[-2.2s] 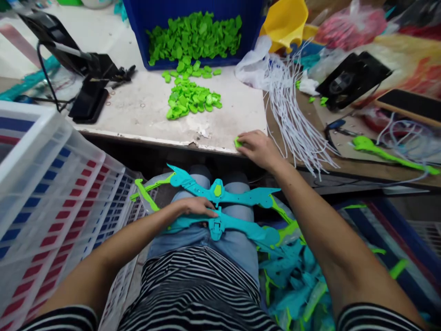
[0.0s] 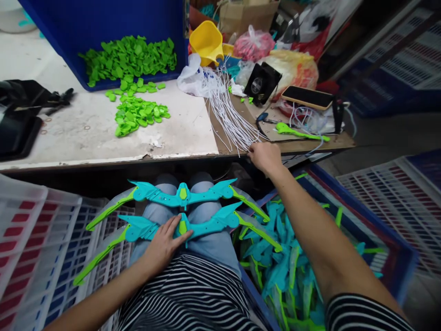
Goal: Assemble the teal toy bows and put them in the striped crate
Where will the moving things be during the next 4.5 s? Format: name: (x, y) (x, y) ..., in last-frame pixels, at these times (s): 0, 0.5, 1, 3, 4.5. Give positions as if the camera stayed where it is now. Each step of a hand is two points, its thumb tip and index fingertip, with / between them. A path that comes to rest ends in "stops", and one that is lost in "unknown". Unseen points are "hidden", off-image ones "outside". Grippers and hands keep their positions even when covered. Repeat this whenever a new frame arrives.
teal toy bow with green tips: (183, 229) (182, 231) (177, 233) (166, 232) (182, 247)
white bowstring: hidden (254, 160) (254, 195) (205, 261) hidden
white bowstring: hidden (253, 158) (258, 193) (256, 194) (264, 187)
left hand: (174, 239)/(192, 231) (186, 239)/(194, 228) (251, 262)/(251, 262) (166, 253)/(161, 246) (258, 227)/(260, 231)
right hand: (248, 153)/(248, 153) (265, 176)/(265, 177) (286, 256)/(282, 255) (277, 260)/(275, 261) (267, 225)/(264, 227)

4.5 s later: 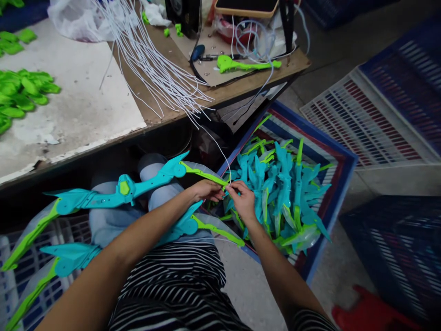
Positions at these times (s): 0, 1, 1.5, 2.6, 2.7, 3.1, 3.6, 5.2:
teal toy bow with green tips: (125, 191) (133, 190) (137, 189) (138, 189) (136, 189) (137, 189) (127, 194) (110, 195)
white bowstring: (217, 147) (174, 188) (170, 196) (65, 223) (66, 220) (62, 222) (51, 234) hidden
right hand: (226, 185)/(225, 188) (230, 187)/(239, 171) (227, 172)/(225, 165) (110, 194)/(105, 190) (109, 194)/(104, 190) (110, 194)/(106, 190) (97, 199)/(93, 193) outside

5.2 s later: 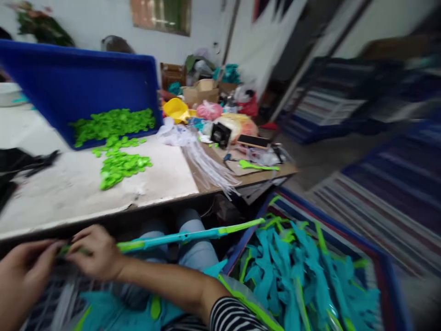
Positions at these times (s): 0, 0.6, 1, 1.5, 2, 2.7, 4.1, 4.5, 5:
teal toy bow with green tips: (176, 238) (182, 235) (180, 234) (184, 234) (186, 236) (181, 229) stops
teal toy bow with green tips: (155, 311) (155, 311) (155, 311) (155, 311) (155, 311) (155, 311) (167, 291) (165, 293) (164, 296)
white bowstring: hidden hidden hidden hidden hidden (169, 318) (166, 323) (165, 308) (164, 304)
white bowstring: hidden (143, 258) (132, 258) (147, 256) (157, 262) (123, 241) stops
left hand: (110, 212)/(117, 212) (72, 237)/(74, 238) (69, 232)/(70, 236) (84, 232)/(86, 232) (87, 235)/(94, 233) outside outside (12, 308)/(5, 321) (18, 301)/(12, 307)
right hand: (66, 256)/(71, 258) (72, 236)/(58, 241) (70, 236)/(63, 238) (83, 228)/(82, 233) (91, 229)/(91, 234) (82, 286)/(66, 291) (101, 303)/(93, 286) (99, 303)/(92, 287) (98, 304)/(91, 289)

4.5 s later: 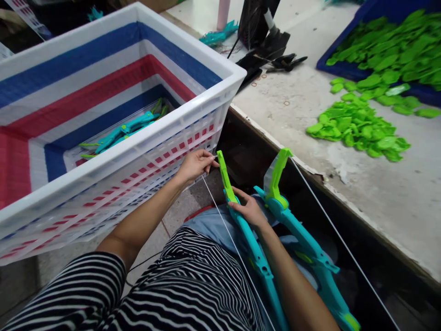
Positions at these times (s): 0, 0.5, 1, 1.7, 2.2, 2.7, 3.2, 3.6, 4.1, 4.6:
teal toy bow with green tips: (259, 260) (258, 260) (256, 259) (267, 261) (264, 262) (259, 250) (259, 253) (261, 256) (259, 260) (253, 265)
white bowstring: (238, 253) (239, 250) (233, 249) (239, 236) (239, 249) (247, 242) (245, 246) (245, 249) (241, 248) (232, 250)
left hand: (217, 157)/(213, 160) (219, 156)/(217, 157) (225, 157)/(223, 154) (220, 160)/(228, 158) (219, 149)/(219, 151) (232, 153)/(226, 155) (228, 154)/(225, 156) (225, 153)/(223, 157) (222, 160)/(223, 165) (219, 165)/(219, 168)
right hand: (227, 202)/(226, 186) (227, 201)/(225, 186) (234, 177)/(231, 167) (277, 128)/(270, 133) (221, 161)/(216, 164) (229, 149)/(223, 149) (227, 153)/(221, 151) (226, 156)/(219, 157) (225, 159)/(219, 163) (224, 164)/(219, 167)

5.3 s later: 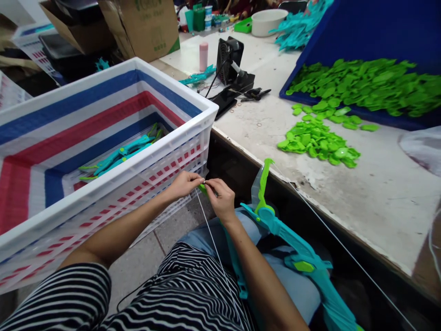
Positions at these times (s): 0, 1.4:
left hand: (205, 181)/(205, 187) (205, 236)/(213, 233)
right hand: (207, 185)/(203, 185) (287, 233)/(306, 224)

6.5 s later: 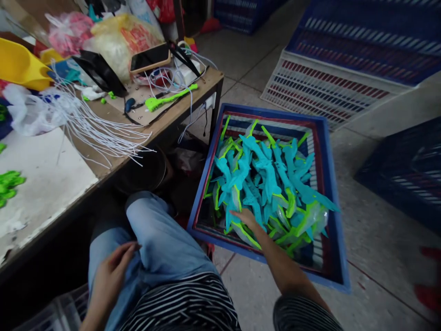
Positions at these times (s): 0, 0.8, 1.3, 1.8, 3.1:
teal toy bow with green tips: hidden (106, 266) (42, 295) (108, 249) (103, 243)
teal toy bow with green tips: hidden (143, 212) (146, 266) (132, 282) (132, 282)
left hand: (139, 245)/(140, 243) (63, 330)/(61, 325) outside/(35, 309) (106, 269)/(100, 244) (95, 234)/(107, 234)

